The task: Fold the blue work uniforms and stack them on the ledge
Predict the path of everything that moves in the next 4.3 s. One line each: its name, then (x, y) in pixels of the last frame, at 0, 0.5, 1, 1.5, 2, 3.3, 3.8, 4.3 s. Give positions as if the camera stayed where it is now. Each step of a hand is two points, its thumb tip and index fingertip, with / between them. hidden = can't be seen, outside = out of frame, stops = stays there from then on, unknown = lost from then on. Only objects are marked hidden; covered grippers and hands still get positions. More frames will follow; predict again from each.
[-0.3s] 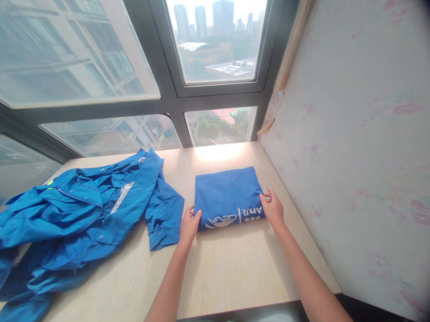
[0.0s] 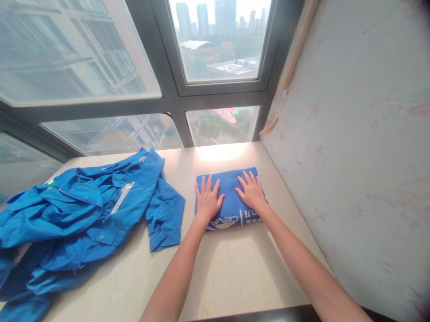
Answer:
folded blue uniform with white logo: (230, 198) (229, 196) (229, 200) (248, 175) (252, 165) stops
left hand: (222, 195)/(218, 181) (217, 191)/(217, 180) (194, 228)/(197, 218) (202, 228)/(198, 215) (202, 229)/(198, 215) (210, 251)/(206, 230) (171, 233)/(173, 220) (151, 213)/(156, 205)
right hand: (238, 188)/(238, 177) (237, 185)/(236, 176) (217, 221)/(220, 206) (241, 186)/(242, 177) (246, 176)/(246, 169) (244, 231)/(241, 219) stops

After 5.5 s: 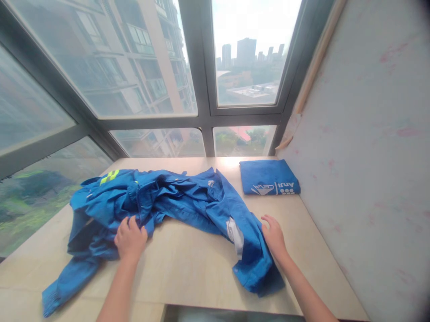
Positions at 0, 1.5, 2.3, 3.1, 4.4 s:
blue work jacket with reflective stripes: (208, 206) (222, 198) (223, 198) (228, 209) (227, 212)
left hand: (142, 225)/(136, 218) (213, 157)/(211, 152) (231, 226)/(238, 216) (217, 226)/(220, 226) (214, 250)/(212, 247)
right hand: (263, 223)/(260, 219) (256, 179)/(253, 174) (257, 210)/(255, 211) (269, 223)/(266, 228) (281, 241)/(274, 238)

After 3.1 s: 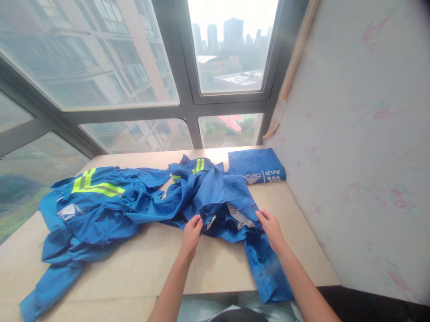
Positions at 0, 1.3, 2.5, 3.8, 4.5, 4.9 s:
blue work jacket with reflective stripes: (216, 201) (215, 204) (218, 205) (217, 208) (218, 210) (218, 211)
left hand: (205, 218)/(208, 218) (202, 242)/(201, 239) (242, 229)/(243, 229) (247, 199)/(240, 193) (235, 205)/(237, 205) (230, 184)/(231, 185)
right hand: (255, 211)/(253, 216) (266, 227)/(261, 225) (248, 195)/(249, 198) (247, 190)/(246, 191) (244, 178)/(244, 181) (230, 200)/(230, 197)

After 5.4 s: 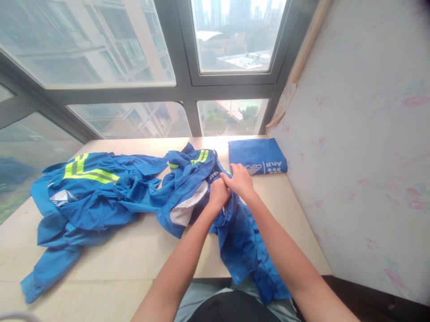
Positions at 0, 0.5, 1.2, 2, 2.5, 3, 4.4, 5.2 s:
left hand: (230, 186)/(231, 187) (220, 181)/(219, 181) (218, 168)/(217, 165) (187, 197)/(186, 190) (167, 221)/(166, 218) (190, 211)/(195, 206) (227, 232)/(228, 233) (231, 230)/(228, 231)
right hand: (225, 173)/(228, 169) (231, 175)/(230, 177) (232, 183)/(229, 184) unknown

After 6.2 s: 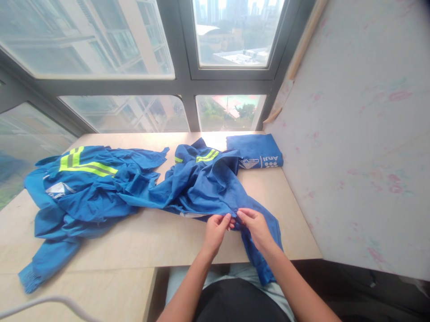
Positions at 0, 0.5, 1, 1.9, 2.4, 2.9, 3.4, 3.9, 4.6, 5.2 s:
blue work jacket with reflective stripes: (210, 187) (211, 185) (211, 186) (209, 189) (212, 192) (215, 185) (210, 184) (216, 197) (217, 201) (212, 212)
left hand: (232, 214)/(234, 220) (233, 212)/(234, 218) (230, 211)/(231, 222) (224, 215)/(223, 223) (203, 228)/(205, 228) (167, 205)/(165, 196) (114, 214)/(121, 191) (154, 215)/(153, 217) (178, 229)/(184, 220) (119, 231)/(129, 214)
right hand: (237, 212)/(236, 211) (235, 211)/(233, 211) (235, 216)/(227, 217) (239, 228)/(230, 218) (248, 213)/(251, 207) (273, 175)/(267, 167) (308, 177)/(302, 170) (300, 192)/(297, 183) (273, 232)/(270, 210) (312, 223)/(300, 208)

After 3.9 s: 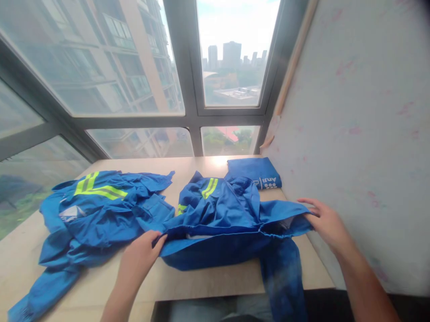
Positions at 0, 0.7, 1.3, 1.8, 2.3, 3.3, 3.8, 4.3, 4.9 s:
blue work jacket with reflective stripes: (222, 216) (222, 223) (219, 231) (219, 230) (219, 231) (222, 236) (223, 234) stops
left hand: (163, 236)/(161, 238) (184, 253)/(190, 243) (132, 250)/(141, 234) (168, 260)/(182, 239) (234, 198)/(230, 193) (210, 217)/(206, 211) (212, 204)/(209, 195) (212, 209)/(206, 202) (223, 204)/(220, 203)
right hand: (299, 210)/(296, 201) (281, 257)/(274, 231) (313, 240)/(301, 226) (272, 241)/(269, 232) (236, 179)/(240, 183) (240, 211)/(237, 210) (242, 190)/(241, 192) (237, 196)/(234, 191) (224, 206)/(221, 201)

